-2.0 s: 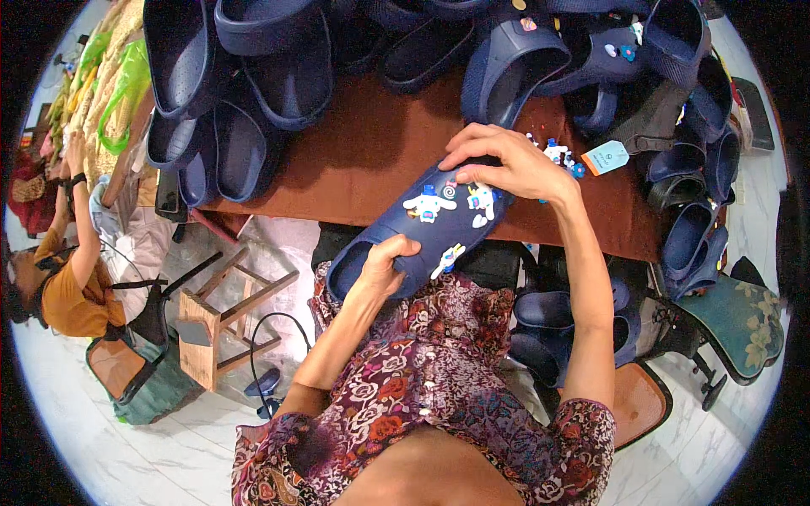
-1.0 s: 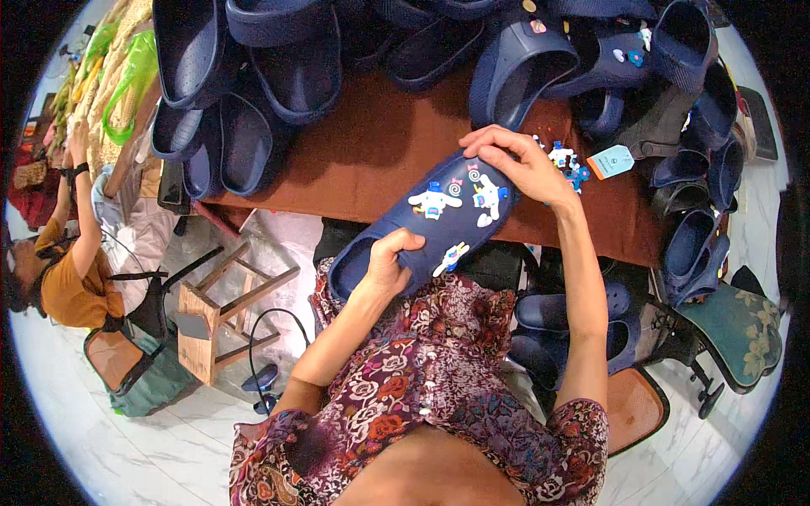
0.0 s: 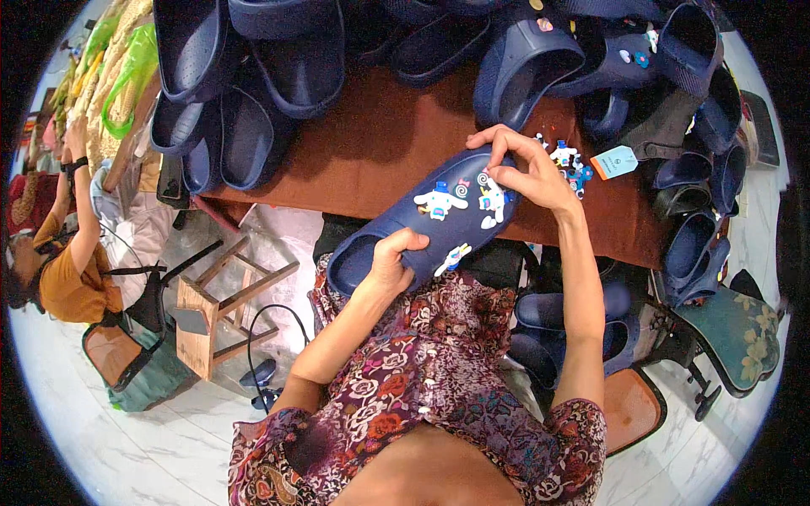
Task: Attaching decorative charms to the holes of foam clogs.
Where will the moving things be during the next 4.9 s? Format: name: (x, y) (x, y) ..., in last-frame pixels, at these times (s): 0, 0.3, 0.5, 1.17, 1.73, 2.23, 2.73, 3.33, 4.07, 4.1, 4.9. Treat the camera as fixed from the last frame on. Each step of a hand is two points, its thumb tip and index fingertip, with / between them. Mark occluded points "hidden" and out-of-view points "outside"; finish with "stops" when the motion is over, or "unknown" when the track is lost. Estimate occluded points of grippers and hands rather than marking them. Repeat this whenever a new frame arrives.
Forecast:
navy clog with white cartoon charms: (427, 225) (427, 226) (426, 225) (426, 226) (425, 219) (425, 220) (425, 220) (428, 217) (428, 214) (429, 211) (509, 135)
lollipop charm with pink bow: (482, 178) (482, 177) (480, 176) (479, 178) (472, 166) (468, 161) (471, 165) (474, 169) (467, 169) (468, 165) (516, 72)
left hand: (420, 239)/(439, 210) (420, 239)/(437, 213) (419, 239)/(437, 213) (419, 238)/(439, 211) (419, 231)/(437, 201) (401, 200)/(430, 197) (405, 216)/(425, 209) (408, 213)/(425, 204) (419, 208)/(430, 200) (419, 208)/(430, 200) (457, 145)/(487, 133)
right hand: (490, 173)/(492, 167) (484, 172)/(481, 163) (480, 171)/(479, 164) (478, 171)/(477, 162) (505, 171)/(512, 154) (497, 184)/(508, 168) (443, 223)/(443, 199) (468, 217)/(474, 195) (459, 218)/(464, 200) (460, 216)/(465, 198) (434, 257)/(466, 216)

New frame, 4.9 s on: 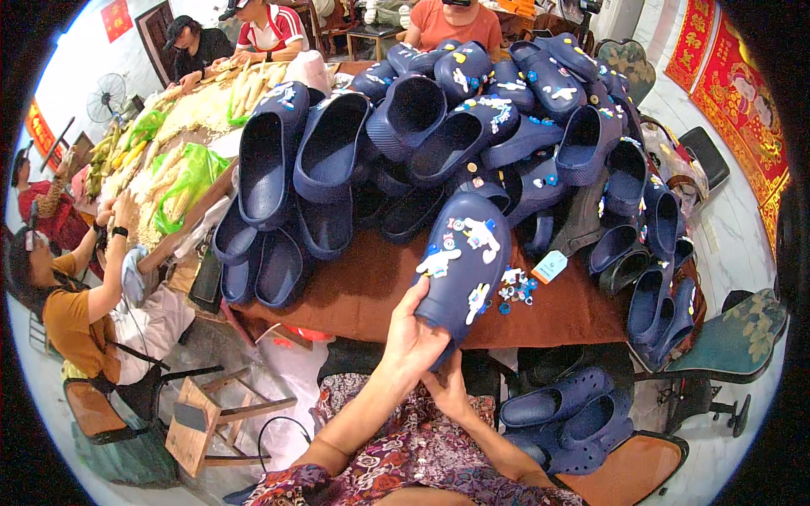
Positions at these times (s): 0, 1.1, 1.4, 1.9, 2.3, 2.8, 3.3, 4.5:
navy clog with white cartoon charms: (461, 268) (509, 114) (522, 110) (536, 161) (533, 159) (529, 157) stops
navy clog with open holes: (595, 430) (595, 430) (595, 430) (595, 430) (595, 430) (590, 415) (591, 401) (404, 311)
left hand: (422, 277)/(443, 268) (410, 313)/(414, 302) (411, 312)/(416, 300) (409, 312)/(415, 302) (406, 306)/(412, 295) (406, 301)/(413, 293) (408, 302)/(413, 294) (374, 338)/(379, 326)
right hand: (418, 371)/(442, 339) (532, 158)/(529, 159) (551, 145)/(541, 145) (550, 169)/(543, 168) (580, 240)/(578, 232) (601, 401)/(621, 391) (621, 392)/(631, 374) (407, 315)/(404, 294)

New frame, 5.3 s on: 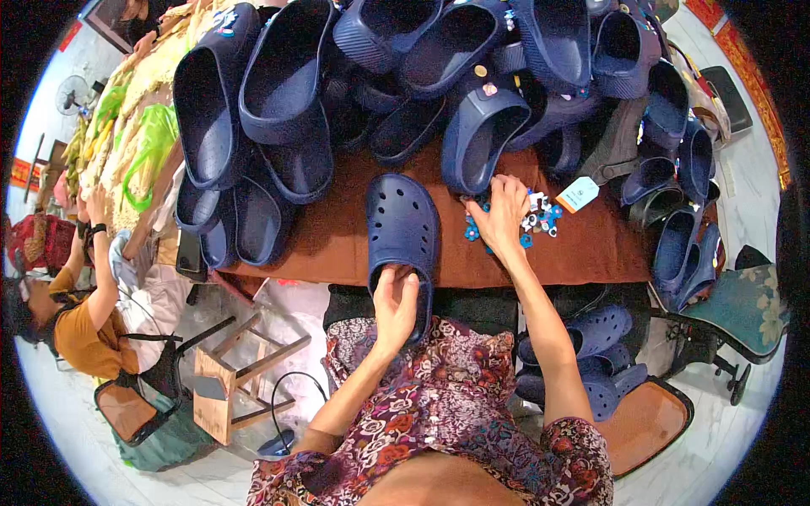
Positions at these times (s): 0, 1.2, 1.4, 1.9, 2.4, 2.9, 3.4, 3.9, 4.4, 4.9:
navy clog with open holes: (401, 250) (395, 275) (392, 279) (395, 276) stops
blue flower charm: (493, 242) (493, 242) (493, 242) (493, 246) (444, 236) (414, 230) (413, 230) (416, 227) stops
left hand: (412, 275)/(409, 259) (375, 269)/(391, 250) (376, 263)/(390, 247) (394, 244)/(406, 230) (420, 246)/(431, 236) (419, 247)/(429, 241) (433, 253)/(436, 243) (414, 240)/(424, 229) (419, 240)/(428, 228) unknown
right hand: (470, 204)/(491, 183) (416, 329)/(424, 289) (418, 330)/(427, 294) (490, 250)/(497, 236) (456, 236)/(455, 228) (424, 227)/(425, 219) (423, 228)/(423, 218) (421, 225)/(427, 200) (421, 229)/(421, 203) (422, 232)/(416, 198)

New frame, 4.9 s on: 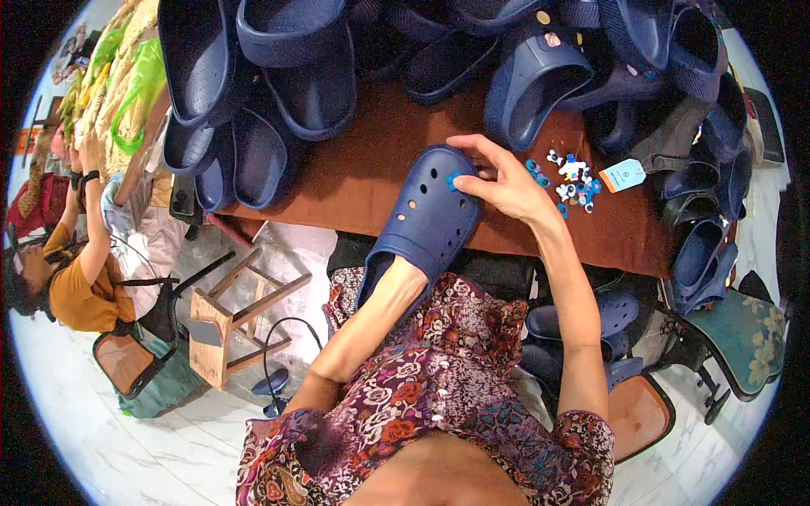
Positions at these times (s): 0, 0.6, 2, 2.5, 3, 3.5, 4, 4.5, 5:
blue flower charm: hidden hidden (580, 187) (586, 190) (468, 216) (466, 213) (466, 214) (468, 211) (462, 207)
right hand: (453, 183)/(449, 144) (453, 184)/(450, 145) (583, 199)/(591, 189) (587, 200)/(588, 191) (473, 219)/(473, 208) stops

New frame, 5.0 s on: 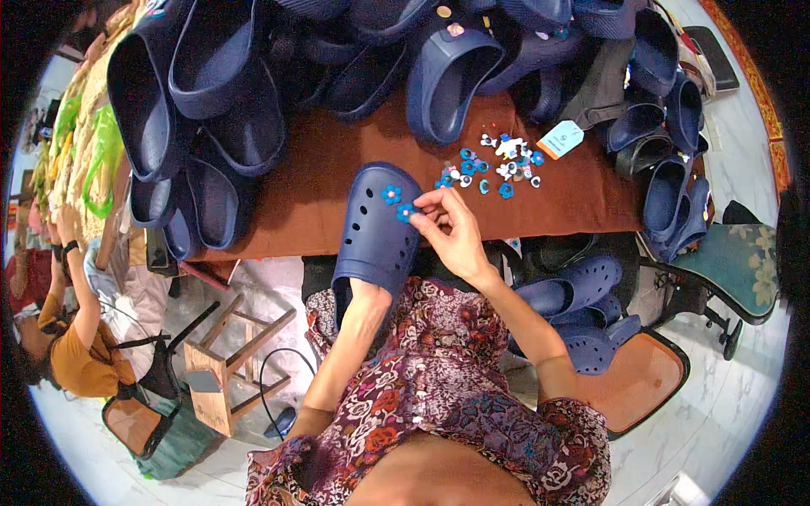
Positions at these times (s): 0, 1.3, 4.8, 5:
blue flower charm: (391, 195) (402, 194) (403, 204) (409, 199)
blue flower charm: (538, 158) (498, 169) (382, 198) (389, 192)
left hand: (359, 227)/(383, 209) (364, 219)/(386, 200) (351, 240)/(368, 226) (356, 236)/(372, 223)
right hand: (415, 219)/(420, 206) (504, 175)/(506, 163) (499, 200)/(509, 184) (505, 194)/(511, 183)

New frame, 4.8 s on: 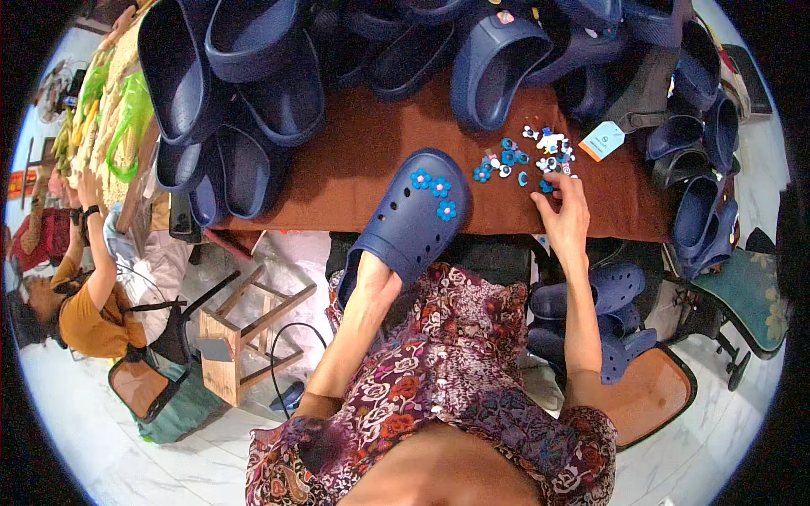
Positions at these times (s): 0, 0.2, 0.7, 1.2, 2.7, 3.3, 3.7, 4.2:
navy clog with open holes: (408, 228) (410, 224) (414, 216) (415, 216) (413, 215) (414, 214) (416, 213) (411, 221)
blue flower charm: (440, 187) (447, 183) (444, 166) (441, 167) (438, 165) (437, 162) (443, 167) (465, 182)
blue flower charm: (447, 210) (454, 205) (453, 188) (451, 189) (448, 187) (449, 183) (452, 188) hidden
blue flower charm: (420, 180) (428, 174) (423, 161) (421, 161) (417, 160) (417, 158) (422, 162) (446, 198)
blue flower charm: (545, 186) (546, 184) (480, 215) (451, 221) (446, 216) (447, 212) (449, 218) hidden
blue flower charm: (508, 158) (508, 158) (508, 158) (508, 158) (508, 158) (510, 158) (508, 162) (441, 207)
left hand: (384, 219)/(403, 207) (390, 215)/(407, 204) (396, 206)/(414, 195) (394, 210)/(415, 197) (394, 227)/(402, 201) (379, 222)/(405, 191) (389, 221)/(412, 191) (425, 242)/(429, 210)
right hand: (537, 194)/(549, 179) (544, 189)/(551, 178) (486, 217)/(481, 206) (452, 226)/(454, 213) (524, 168)/(522, 160) (518, 163)/(520, 152) (512, 172)/(515, 160) (455, 217)/(450, 202)

